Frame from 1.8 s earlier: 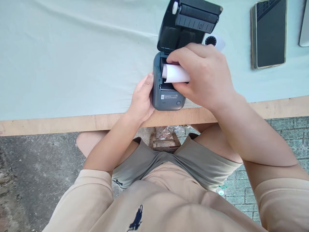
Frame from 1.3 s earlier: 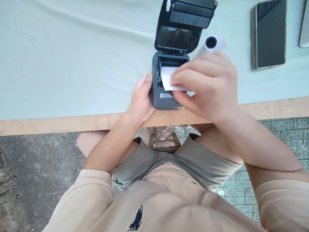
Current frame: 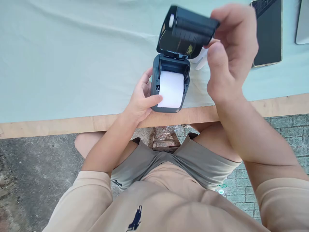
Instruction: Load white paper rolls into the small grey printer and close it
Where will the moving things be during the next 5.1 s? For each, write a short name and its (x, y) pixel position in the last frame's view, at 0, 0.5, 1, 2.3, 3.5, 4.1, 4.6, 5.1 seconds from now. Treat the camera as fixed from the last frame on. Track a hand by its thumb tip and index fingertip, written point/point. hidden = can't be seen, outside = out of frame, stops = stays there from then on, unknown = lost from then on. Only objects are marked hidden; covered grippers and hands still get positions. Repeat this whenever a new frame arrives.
small grey printer: (170, 82) (168, 81) (168, 82) (164, 80) (165, 80) (166, 81) stops
white paper roll with narrow core: (171, 84) (167, 97) (168, 98) (164, 95) (164, 93) (164, 94) (169, 82) (167, 79)
left hand: (167, 94)/(160, 70) (165, 92)/(157, 71) (161, 85)/(159, 72) (154, 76)/(157, 74) (143, 70)/(160, 71) stops
right hand: (216, 42)/(212, 12) (178, 80)/(175, 76) (174, 82)/(175, 53) (164, 104)/(172, 50) (163, 102)/(171, 54) (169, 98)/(167, 52) (206, 10)/(199, 3) (178, 68)/(173, 77)

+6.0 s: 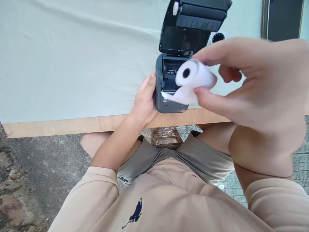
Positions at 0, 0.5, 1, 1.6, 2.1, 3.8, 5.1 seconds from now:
white paper roll with narrow core: (196, 75) (241, 49) (271, 32) (247, 42) (251, 43) stops
white paper roll with wide black core: (217, 40) (217, 40) (217, 40) (217, 40) (217, 40) (223, 68) (178, 80)

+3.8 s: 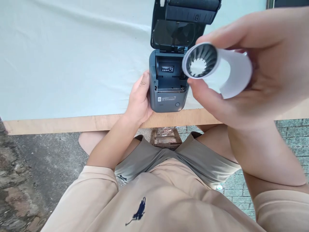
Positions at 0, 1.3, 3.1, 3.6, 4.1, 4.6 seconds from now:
white paper roll with wide black core: (216, 68) (171, 81) (175, 87) (172, 100) stops
left hand: (144, 68)/(161, 72) (144, 69)/(162, 70) (169, 99)/(163, 72) (168, 97)/(162, 74) (161, 81)/(166, 75) (156, 76)/(167, 74)
right hand: (193, 77)/(195, 64) (177, 87)/(179, 93) (225, 40)/(208, 14) (184, 81)/(185, 62) (180, 89)/(182, 52) (177, 88)/(183, 53)

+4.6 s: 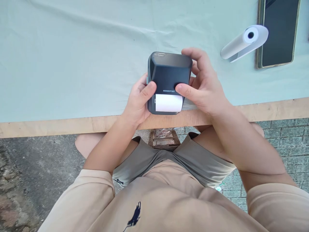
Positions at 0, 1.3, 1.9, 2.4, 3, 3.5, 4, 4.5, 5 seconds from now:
white paper roll with wide black core: (169, 103) (168, 105) (169, 101) (172, 86) (170, 84) (172, 86) (205, 67) (231, 52) (211, 59)
left hand: (153, 77)/(164, 75) (142, 70)/(160, 76) (144, 69)/(160, 76) (146, 71)/(161, 77) (143, 69)/(159, 75) (147, 71)/(161, 77) (139, 69)/(161, 75) (142, 68)/(164, 68) (140, 68)/(163, 71)
right hand: (175, 89)/(180, 55) (168, 107)/(179, 50) (176, 95)/(184, 46) (215, 14)/(199, 17) (171, 72)/(174, 74) (174, 83)/(177, 82) (199, 84)/(200, 57) (226, 53)/(226, 53) (201, 73)/(208, 54)

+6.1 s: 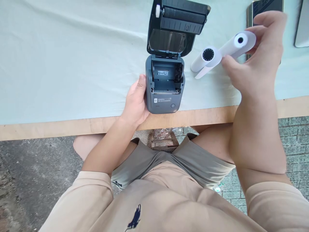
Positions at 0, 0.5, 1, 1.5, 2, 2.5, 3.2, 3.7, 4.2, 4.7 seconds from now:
white paper roll with narrow core: (234, 47) (257, 26) (210, 53) (170, 76) (168, 79) (166, 86) (166, 84) (168, 88) (168, 95) (165, 104)
left hand: (139, 70)/(160, 73) (139, 70)/(160, 73) (139, 70)/(159, 75) (140, 71)/(158, 77) (140, 71)/(157, 78) (140, 71)/(158, 75) (160, 92)/(157, 76) (163, 96)/(159, 76) (163, 96)/(159, 78) (158, 90)/(160, 77)
right hand: (226, 63)/(247, 24) (244, 33)/(262, 19) unknown

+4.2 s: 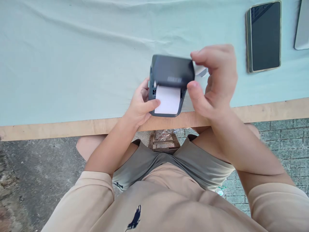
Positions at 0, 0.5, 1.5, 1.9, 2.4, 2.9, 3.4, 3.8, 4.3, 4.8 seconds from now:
white paper roll with narrow core: (168, 97) (166, 106) (166, 106) (166, 105) (167, 105) (167, 104) (167, 104) (165, 105) (171, 87) (170, 86)
left hand: (163, 98)/(160, 81) (158, 92)/(161, 79) (157, 87)/(161, 78) (144, 75)/(162, 79) (144, 75)/(162, 78) (144, 74)/(163, 79) (144, 74)/(162, 78) (145, 74)/(161, 79) stops
right hand: (190, 85)/(186, 64) (175, 91)/(179, 59) (162, 106)/(180, 53) (160, 107)/(179, 55) (159, 108)/(180, 54) (160, 108)/(180, 55) (159, 108)/(179, 55) (167, 100)/(176, 55) (197, 57)/(190, 45) unknown

